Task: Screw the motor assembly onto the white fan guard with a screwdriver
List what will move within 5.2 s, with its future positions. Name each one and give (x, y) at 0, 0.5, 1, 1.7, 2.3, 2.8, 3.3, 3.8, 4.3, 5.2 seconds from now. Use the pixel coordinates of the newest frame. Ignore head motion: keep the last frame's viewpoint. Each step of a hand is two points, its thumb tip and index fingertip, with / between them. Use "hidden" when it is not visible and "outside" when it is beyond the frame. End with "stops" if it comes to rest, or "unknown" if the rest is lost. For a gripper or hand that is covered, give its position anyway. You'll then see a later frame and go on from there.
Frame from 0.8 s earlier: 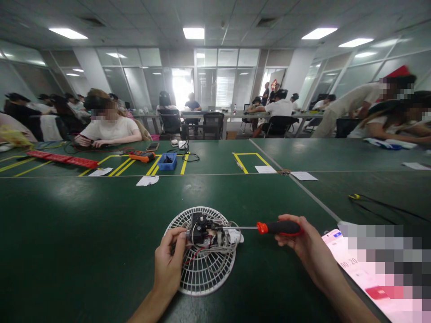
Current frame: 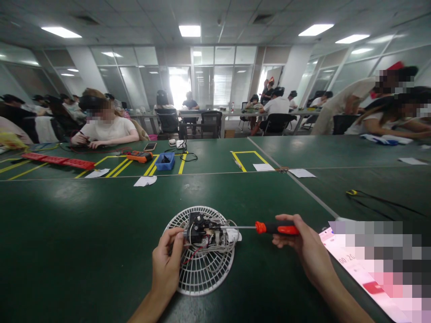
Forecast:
red and black screwdriver: (267, 228) (268, 228) (269, 228) (265, 229) (267, 228) (268, 226) (271, 230) (268, 227) (269, 228) (288, 250)
right hand: (291, 212)/(276, 218) (293, 221)/(283, 215) (293, 231)/(285, 215) (285, 214)/(278, 214) (287, 214)/(279, 215) (290, 220)/(282, 212) (296, 239)/(286, 214) (291, 234)/(285, 211) (282, 214)/(279, 215) (275, 218)/(273, 214)

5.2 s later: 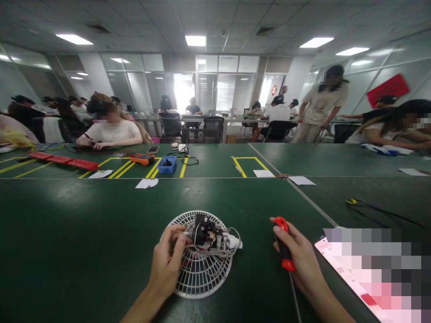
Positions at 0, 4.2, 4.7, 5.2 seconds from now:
white fan guard with motor assembly: (200, 250) hidden hidden (87, 252)
red and black screwdriver: (286, 257) (288, 276) stops
right hand: (274, 224)/(272, 221) (216, 263)/(213, 263) (217, 263)/(213, 263) (221, 256)/(216, 260)

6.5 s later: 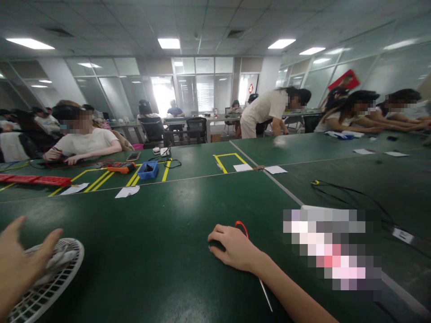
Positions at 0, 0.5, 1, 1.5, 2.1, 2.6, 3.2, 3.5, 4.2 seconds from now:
white fan guard with motor assembly: (48, 274) (119, 246) (150, 234) (199, 235) (194, 231) stops
red and black screwdriver: (251, 255) (251, 255) (251, 255) (251, 255) (251, 255) (251, 255) (251, 255) (246, 249) (235, 236)
right hand: (212, 248)/(208, 244) (212, 246)/(204, 242) (213, 244)/(208, 249) (229, 207)/(229, 215) (207, 245)/(209, 251) (197, 266)/(194, 275) (211, 248)/(201, 254) (237, 221)/(237, 215) (234, 211)/(234, 211)

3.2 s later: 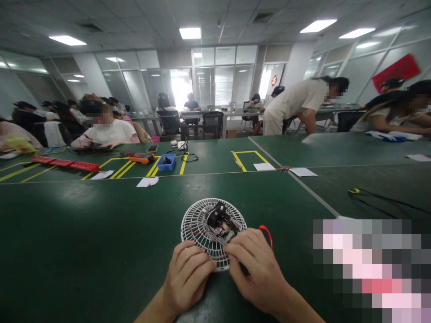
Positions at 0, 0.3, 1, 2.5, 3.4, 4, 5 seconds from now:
red and black screwdriver: (267, 237) (270, 257) (260, 242) (253, 226) (255, 227) (254, 226) (250, 231)
left hand: (207, 265)/(215, 264) (209, 264)/(217, 265) (209, 262)/(217, 262) (202, 252)/(205, 252) (200, 253)/(203, 253) (200, 253)/(204, 253) (189, 246)/(192, 241)
right hand: (234, 251)/(224, 256) (259, 225)/(258, 219) (258, 215)/(256, 214) (267, 208)/(261, 210) (272, 208)/(263, 209) (272, 208)/(263, 209) (271, 226)/(260, 219)

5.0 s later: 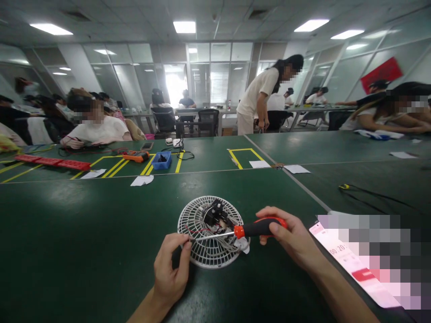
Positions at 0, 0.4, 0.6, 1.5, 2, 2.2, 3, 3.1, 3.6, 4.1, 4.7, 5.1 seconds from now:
white fan guard with motor assembly: (211, 231) (211, 231) (211, 231) (213, 232) (209, 238) (204, 241) (196, 242) stops
red and black screwdriver: (248, 230) (246, 235) (247, 237) (266, 221) (268, 231) (272, 241) (267, 241) stops
left hand: (187, 247)/(189, 241) (187, 225)/(185, 219) (190, 211)/(190, 208) (212, 228)/(205, 207) (197, 231)/(194, 216) (191, 234)/(188, 224) (187, 235)/(183, 221) (187, 236)/(182, 221) (192, 235)/(181, 220) (191, 235)/(176, 221) stops
right hand: (269, 224)/(257, 217) (262, 240)/(252, 230) (263, 243)/(252, 238) (264, 223)/(260, 222) (265, 233)/(262, 230) (269, 244)/(267, 245) (265, 242)/(262, 244) (263, 243)/(262, 245) (264, 241)/(262, 243) (264, 244)/(263, 246) (267, 252)/(271, 245) (265, 237)/(263, 249)

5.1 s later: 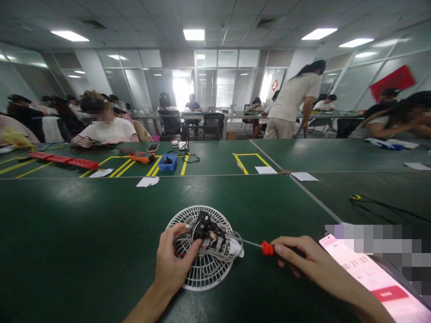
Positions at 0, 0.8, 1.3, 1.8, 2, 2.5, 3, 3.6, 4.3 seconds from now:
right hand: (273, 245)/(270, 258) (272, 259)/(272, 253) (271, 263)/(273, 250) (272, 260)/(270, 242) (272, 260)/(279, 252) (273, 262)/(274, 252) (270, 261)/(270, 248) (268, 259)/(275, 253) (267, 252)/(274, 253)

